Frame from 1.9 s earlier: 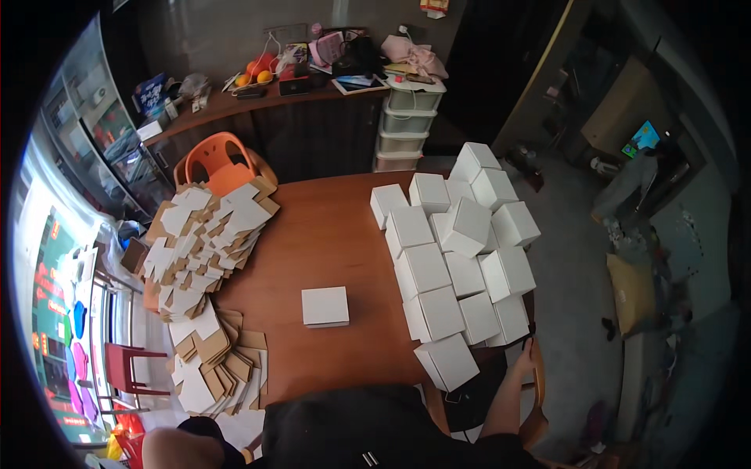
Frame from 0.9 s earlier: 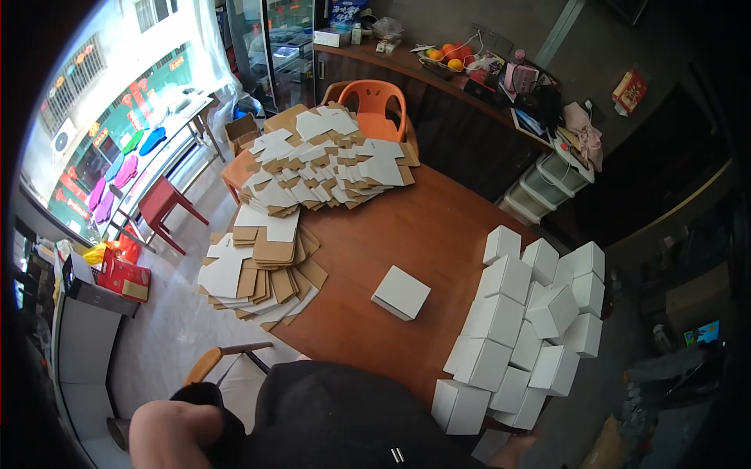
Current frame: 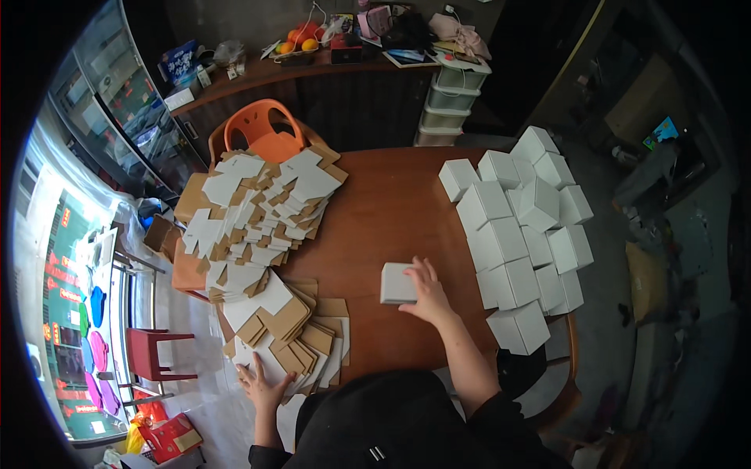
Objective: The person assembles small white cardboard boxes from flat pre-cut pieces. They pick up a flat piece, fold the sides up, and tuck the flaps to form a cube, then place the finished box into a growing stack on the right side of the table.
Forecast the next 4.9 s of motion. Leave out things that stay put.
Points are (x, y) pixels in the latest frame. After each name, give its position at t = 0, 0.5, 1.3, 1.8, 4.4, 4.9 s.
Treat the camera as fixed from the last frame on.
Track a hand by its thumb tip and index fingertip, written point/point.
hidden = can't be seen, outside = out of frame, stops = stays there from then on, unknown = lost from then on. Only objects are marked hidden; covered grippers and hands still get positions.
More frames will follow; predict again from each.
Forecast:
white cardboard box: (400, 283) (548, 299) (539, 333) (530, 329) hidden hidden
left hand: (292, 378)/(252, 353) (299, 374)/(258, 351) (337, 354)/(304, 330) (504, 363)/(486, 333) unknown
right hand: (402, 307)/(407, 276) (532, 324)/(568, 310) (525, 350)/(540, 341) (540, 338)/(538, 338) (613, 398)/(602, 345) (348, 278)/(340, 272)

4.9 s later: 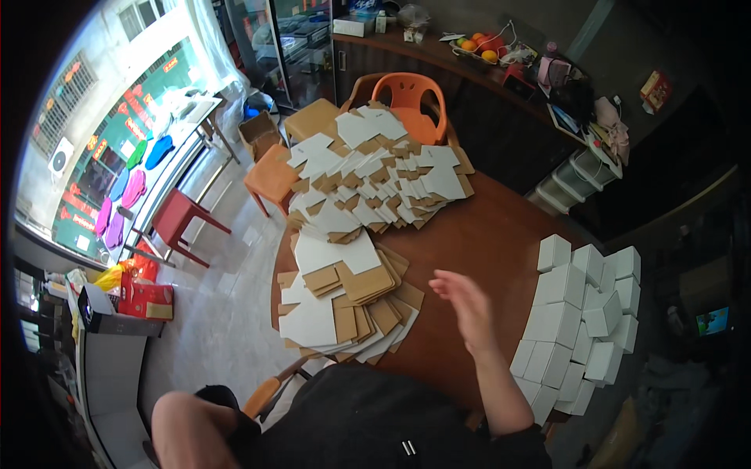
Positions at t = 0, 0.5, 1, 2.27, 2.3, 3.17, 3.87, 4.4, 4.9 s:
small stack of flat box blanks: (345, 293) (344, 299) (386, 318) (418, 331) (418, 331) (496, 262) stops
large pile of flat box blanks: (374, 170) (374, 170) (374, 170) (374, 170) (374, 170) (374, 170) (387, 184) (383, 186) (394, 185)
white and brown box blank: hidden hidden hidden hidden hidden hidden (454, 177) (438, 173) (432, 167)
left hand: outside (302, 320)/(283, 310) (348, 356)/(325, 341) (385, 312)/(379, 308) (387, 318)/(379, 309) (469, 262)/(451, 249) (329, 132)/(309, 127) (360, 133)/(340, 124) (366, 151)/(363, 139)
right hand: (458, 289)/(446, 278) (367, 276)/(401, 257) (419, 328)/(437, 312) (439, 334)/(454, 305) (436, 337)/(451, 304) (477, 284)/(500, 263) (469, 201)/(483, 198) (441, 193)/(453, 196) (439, 191)/(450, 193)

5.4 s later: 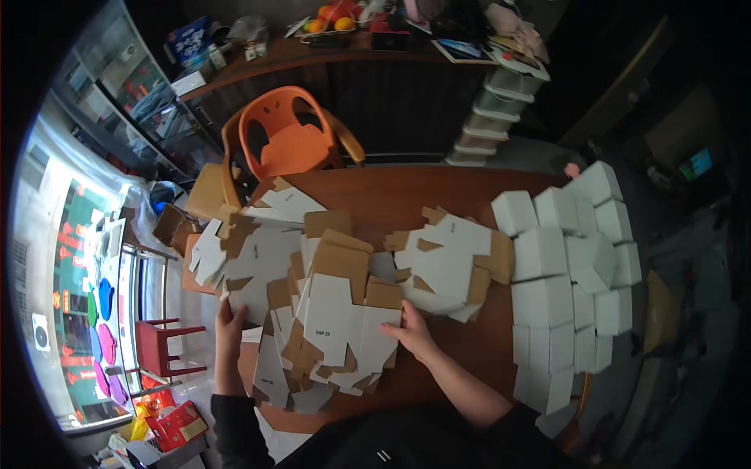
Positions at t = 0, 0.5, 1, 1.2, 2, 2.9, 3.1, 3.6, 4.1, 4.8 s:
white cardboard box: (554, 420) (554, 420) (554, 420) (554, 420) (548, 384) (541, 381) (541, 381) (552, 390) (630, 300) (632, 300)
left hand: (243, 308)/(235, 291) (244, 358)/(230, 348) (277, 379)/(244, 365) (302, 385)/(270, 365) (304, 381)/(264, 379) (324, 420)/(285, 421) (335, 415)/(295, 415) (342, 400)/(301, 396) (348, 396)/(308, 391) (383, 444)/(325, 410)
right hand: (379, 324)/(386, 300) (401, 352)/(414, 324) (478, 397)/(488, 386) (498, 401)/(514, 392) (519, 403)/(551, 389) (586, 361)/(604, 349) (566, 388)/(593, 373) (535, 414)/(573, 397) (622, 320)/(642, 310) (513, 410)/(535, 388)

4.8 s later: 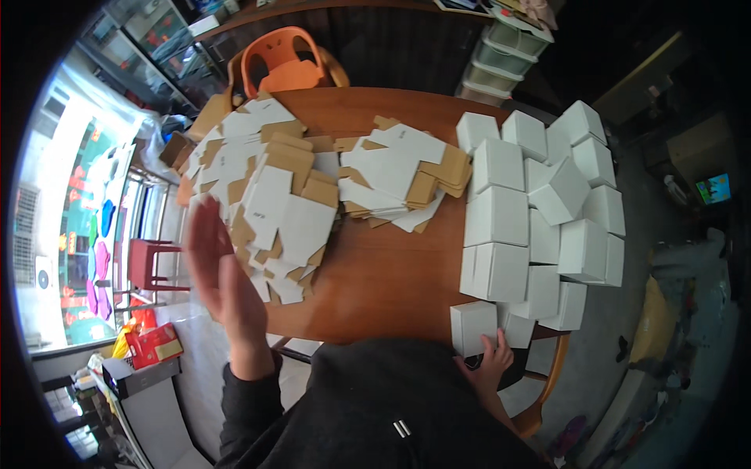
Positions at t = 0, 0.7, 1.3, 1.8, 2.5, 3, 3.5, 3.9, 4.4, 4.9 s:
white cardboard box: (474, 327) (609, 324) (590, 306) (590, 306) (590, 306) (590, 306) (590, 306) (590, 306) (590, 306) hidden
white cardboard box: (500, 272) (500, 272) (500, 272) (500, 272) (500, 272) (500, 272) (500, 272) (494, 270) (600, 330) (605, 290)
left hand: (225, 253)/(196, 206) (286, 321)/(263, 300) (255, 344)/(233, 332) (237, 363)/(238, 360) (229, 347)/(230, 346) (245, 328)/(243, 329) (293, 311)/(288, 316) (336, 256)/(330, 247) (507, 242)/(469, 212) (501, 245)/(473, 213)
right hand: (457, 358)/(486, 338) (602, 336)/(620, 336) (601, 339)/(606, 332) (387, 360)/(401, 358) (367, 409)/(376, 405) (400, 372)/(408, 365) (455, 301)/(465, 291) (469, 287)/(513, 274) (594, 342)/(616, 341) (582, 330)/(598, 322)

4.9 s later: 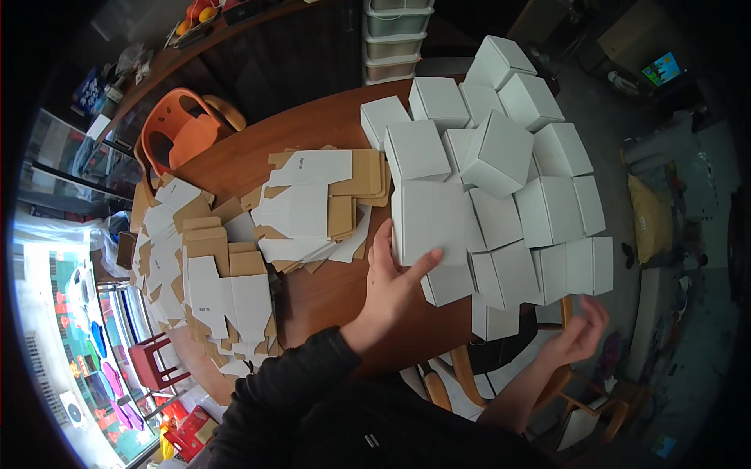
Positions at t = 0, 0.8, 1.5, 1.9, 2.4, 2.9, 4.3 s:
white cardboard box: (495, 320) (495, 320) (495, 320) (495, 320) (495, 320) (495, 320) (504, 339)
white cardboard box: (432, 223) (484, 89) (499, 84) stops
white cardboard box: (417, 151) (417, 151) (387, 97) (446, 85) (453, 85) stops
white and brown box blank: (229, 292) (229, 292) (229, 292) (229, 292) (229, 292) (229, 292) (231, 316)
left hand: (442, 255)/(402, 223) (347, 298)/(310, 263) (331, 318)/(300, 290) (323, 318)/(291, 293) (327, 326)/(292, 297) (296, 300)/(269, 276) (221, 351)/(208, 353)
right hand: (570, 311)/(588, 292) (480, 89)/(508, 69) (427, 128)/(377, 65) (467, 117)/(426, 57) (380, 144)/(374, 125) (332, 199)/(352, 171) (490, 353)/(522, 355)

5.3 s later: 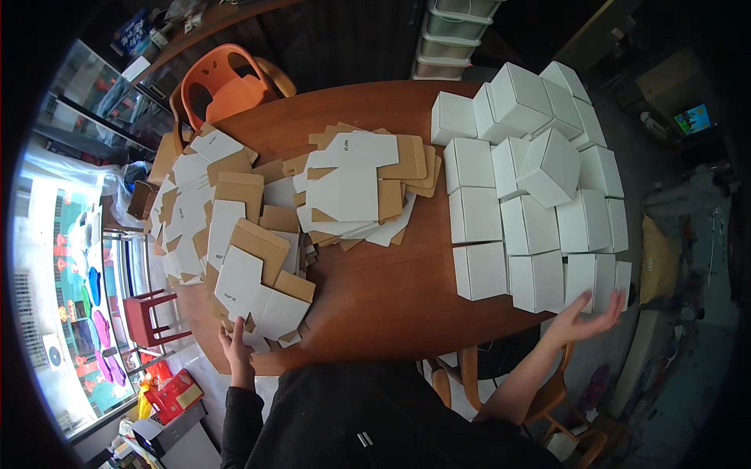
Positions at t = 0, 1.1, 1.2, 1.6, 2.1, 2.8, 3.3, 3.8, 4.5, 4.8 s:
white cardboard box: (584, 220) (592, 198) (584, 197) stops
white and brown box blank: (263, 287) (239, 316) (235, 313) (264, 261) (328, 288) (341, 305) (352, 303) (359, 325) (364, 291) (345, 297)
left hand: (238, 319)/(223, 323) (211, 350)/(210, 348) (208, 351)/(206, 350) (230, 318)/(209, 307) (280, 290)/(253, 264) (376, 369)/(326, 277) (311, 299)/(320, 281) (324, 308)/(329, 287) (280, 302)/(284, 297) (281, 311)/(280, 309)
right hand: (591, 286)/(613, 287) (591, 201)/(609, 211) (591, 200)/(606, 208) (370, 288)/(387, 242) (386, 260)/(386, 232) (358, 316)/(351, 257) (392, 251)/(396, 234) (412, 246)/(400, 252) (428, 254)/(428, 247) (377, 279)/(393, 255)

